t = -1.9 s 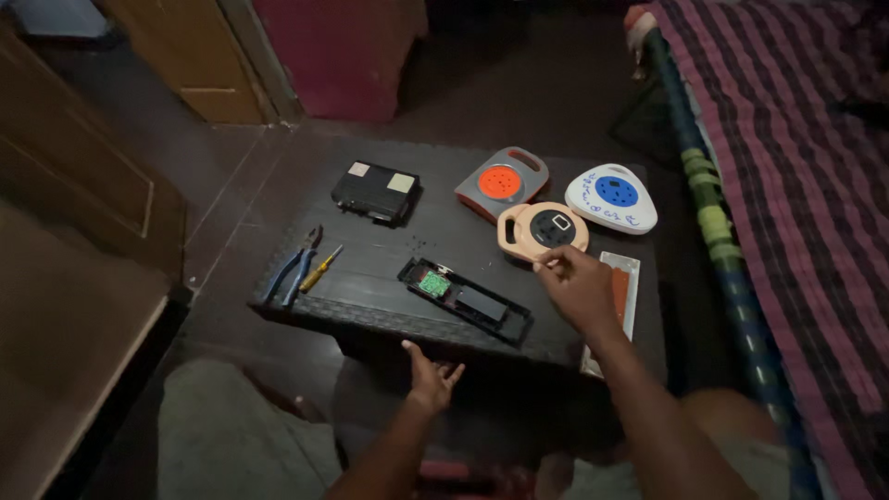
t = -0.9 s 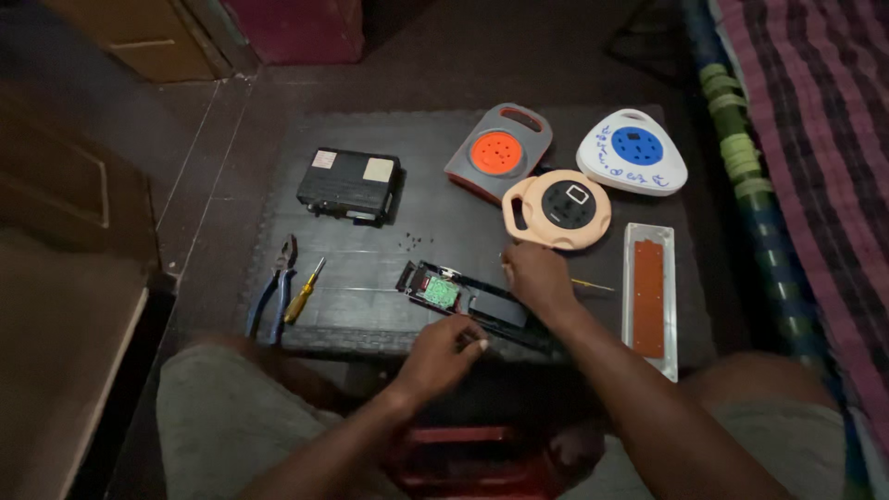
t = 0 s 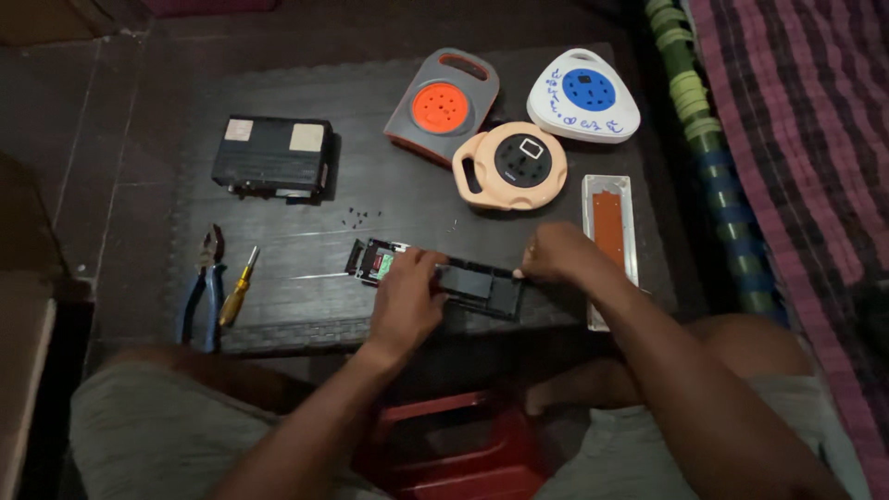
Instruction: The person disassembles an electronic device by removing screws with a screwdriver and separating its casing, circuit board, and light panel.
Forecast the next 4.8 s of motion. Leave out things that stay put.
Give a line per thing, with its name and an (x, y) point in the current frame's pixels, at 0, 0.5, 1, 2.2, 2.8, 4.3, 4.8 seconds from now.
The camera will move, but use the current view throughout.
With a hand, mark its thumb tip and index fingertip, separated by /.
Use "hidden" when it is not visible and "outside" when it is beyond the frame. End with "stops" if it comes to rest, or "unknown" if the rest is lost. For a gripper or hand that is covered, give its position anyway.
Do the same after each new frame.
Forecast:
black device casing with green circuit board: (450, 279) (439, 273) (435, 283) (452, 273) (445, 276) (528, 253) (484, 251)
white light panel with orange board: (608, 236) (608, 236) (608, 236) (609, 261) (603, 216) (401, 277) (432, 278)
long yellow screwdriver: (533, 253) (522, 256) (565, 268) (695, 291) hidden (654, 241) (617, 245)
left hand: (444, 298)/(444, 260) (423, 292)/(432, 246) (436, 312)/(424, 261) (408, 291)/(410, 255) (410, 302)/(383, 247) (349, 256)/(362, 254) (386, 272)/(394, 268)
right hand: (520, 273)/(536, 267) (519, 272)/(536, 257) (482, 312)/(477, 256) (582, 245)/(620, 237) (574, 219)/(635, 188) (558, 280)/(548, 238) (518, 284)/(507, 231)

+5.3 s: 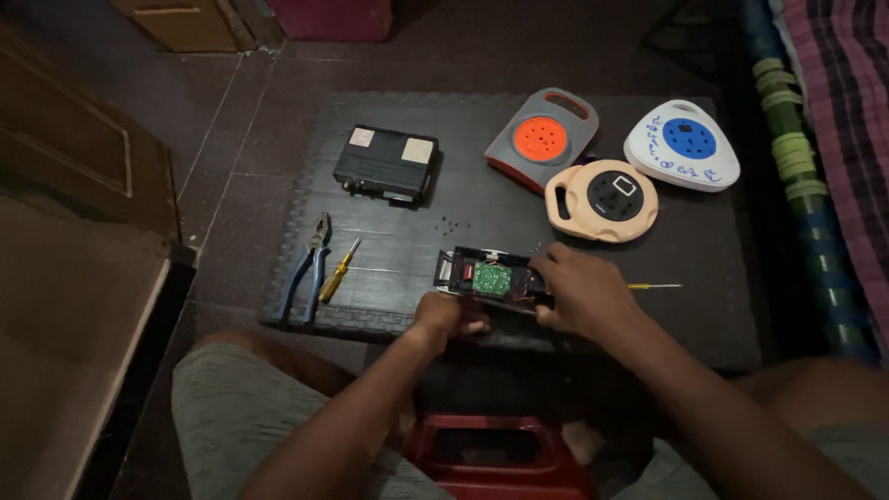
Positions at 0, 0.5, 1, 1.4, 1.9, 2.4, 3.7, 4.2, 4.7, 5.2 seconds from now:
black device casing with green circuit board: (525, 283) (503, 279) (518, 333) (528, 346) (525, 345) (522, 345) stops
white light panel with orange board: (497, 303) (485, 275) stops
long yellow screwdriver: (639, 286) (636, 326) (626, 263) (599, 259) (586, 265) (575, 272) (571, 279) (561, 296) (570, 292) (581, 276)
left hand: (464, 294)/(479, 296) (478, 276)/(526, 277) (509, 292)/(543, 308) (521, 302)/(546, 319) (522, 301)/(543, 325) (516, 302)/(538, 316) (523, 313)/(535, 319) stops
right hand: (542, 318)/(536, 269) (510, 332)/(526, 279) (630, 218)/(599, 221) (614, 232)/(609, 218) (580, 255)/(583, 242) (568, 261)/(578, 252) (557, 292)/(559, 255) (568, 301)/(570, 285) (575, 308)/(567, 277) (588, 289)/(585, 265)

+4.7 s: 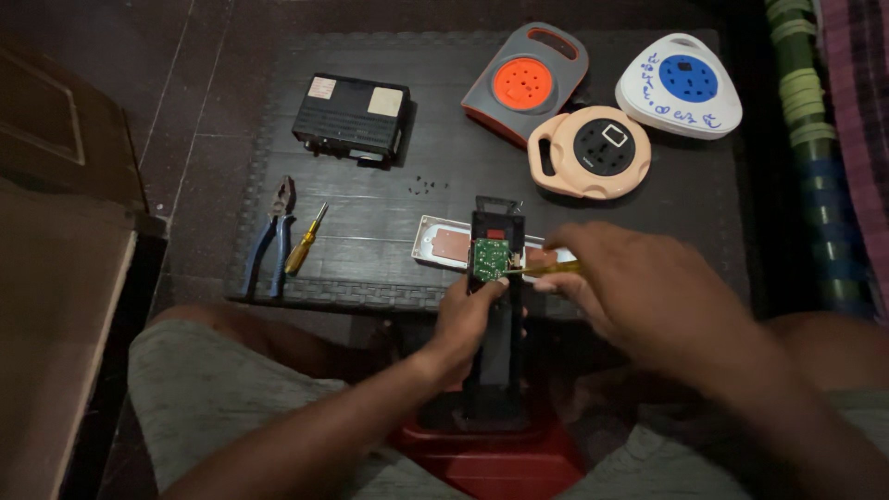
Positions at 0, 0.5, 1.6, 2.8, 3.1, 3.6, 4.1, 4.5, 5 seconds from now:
black device casing with green circuit board: (497, 317) (500, 318) (499, 315) (504, 338) stops
long yellow screwdriver: (553, 268) (565, 250) (548, 249) (537, 261) (542, 256) (533, 267) (532, 268) (539, 263) (539, 258)
left hand: (502, 281)/(512, 287) (505, 287)/(513, 290) (505, 278)/(522, 282) (510, 294)/(524, 308) stops
right hand: (559, 285)/(550, 251) (574, 264)/(570, 237) (543, 259)/(545, 197) (560, 257)/(543, 247) (552, 261)/(553, 235) (541, 264)/(539, 243) (543, 274)/(541, 250) (558, 274)/(550, 249) (559, 265)/(553, 236)

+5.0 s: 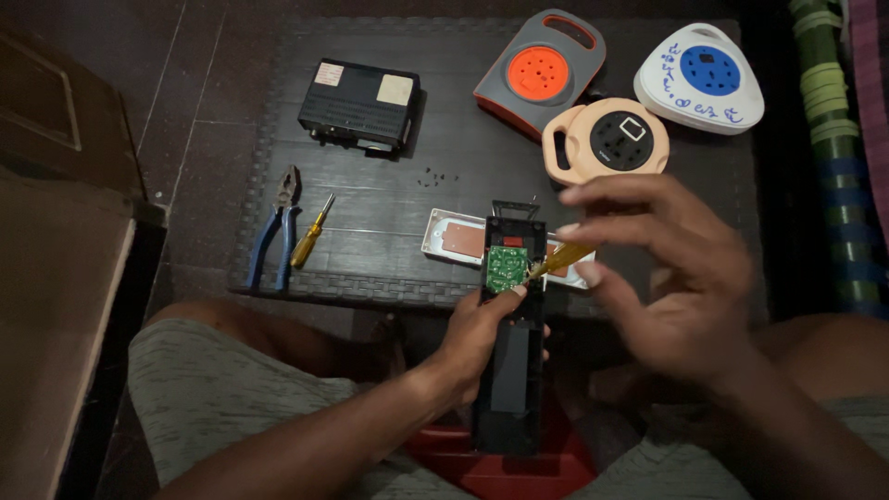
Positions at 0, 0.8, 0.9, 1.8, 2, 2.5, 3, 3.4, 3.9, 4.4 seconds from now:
long yellow screwdriver: (560, 258) (567, 251) (568, 253) (565, 270) (558, 264) (558, 264) (551, 267) (555, 262) (600, 203) (579, 212)
left hand: (520, 287)/(534, 304) (520, 288)/(532, 306) (520, 288)/(532, 308) (516, 288)/(537, 295) (515, 284)/(534, 290) (517, 277)/(535, 286) (514, 276)/(529, 282) (513, 275)/(529, 283) (506, 274)/(524, 285) (501, 274)/(522, 286)
right hand: (581, 266)/(576, 235) (586, 253)/(581, 218) (584, 261)/(571, 229) (529, 285)/(529, 270) (524, 276)/(530, 263) (525, 275)/(525, 262) (524, 277)/(520, 262) (526, 273)/(521, 258) (573, 212)/(575, 206) (564, 218)/(566, 213)

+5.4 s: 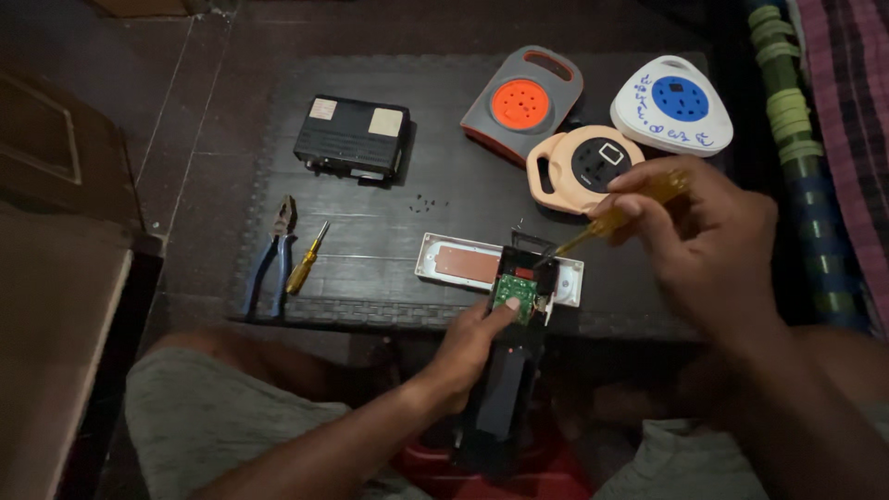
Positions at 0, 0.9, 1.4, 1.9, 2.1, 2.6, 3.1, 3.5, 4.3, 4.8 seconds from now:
long yellow screwdriver: (608, 221) (568, 243) (564, 246) (564, 249) (562, 247) (557, 252) (560, 253) (557, 253) (552, 263) (550, 264)
left hand: (512, 301)/(529, 314) (512, 297)/(527, 321) (512, 295)/(528, 320) (510, 289)/(507, 288) (507, 287)/(503, 290) (517, 302)/(512, 301) (515, 307)/(510, 305) (516, 313)/(515, 311) (516, 307)/(512, 299) (515, 306)/(514, 303)
right hand: (623, 189)/(617, 187) (560, 237)/(565, 222) (560, 238)/(562, 224) (547, 264)/(548, 230) (550, 261)/(552, 216) (559, 258)/(535, 220) (555, 261)/(556, 206) (574, 252)/(555, 219) (562, 280)/(547, 245) (565, 269)/(551, 243)

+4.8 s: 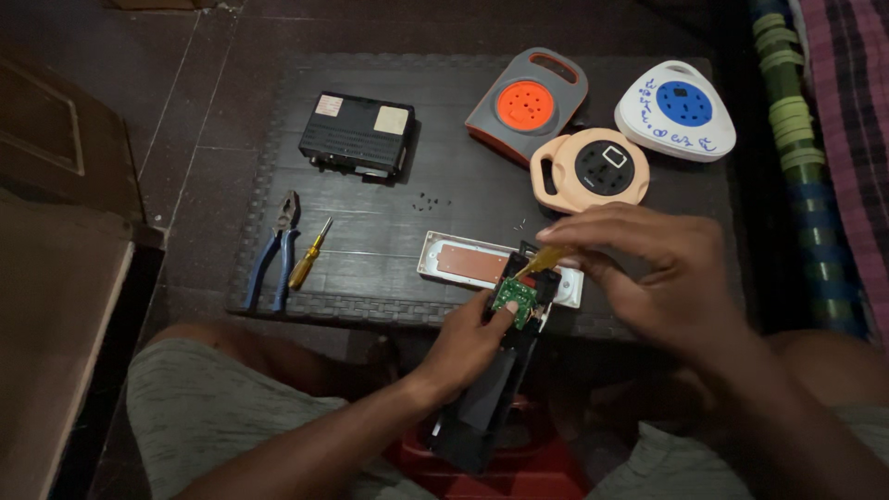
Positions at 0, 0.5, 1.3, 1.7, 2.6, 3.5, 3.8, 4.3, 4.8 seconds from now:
long yellow screwdriver: (547, 258) (538, 267) (546, 259) (541, 271) (542, 263) (548, 255) (537, 268) (542, 264) (621, 233)
right hand: (562, 263)/(549, 237) (547, 273)/(544, 245) (553, 265)/(557, 248) (546, 289)/(547, 261) (551, 271)/(536, 242) (562, 258)/(560, 233) (551, 283)/(545, 258) (558, 282)/(546, 257) (643, 222)/(654, 160)

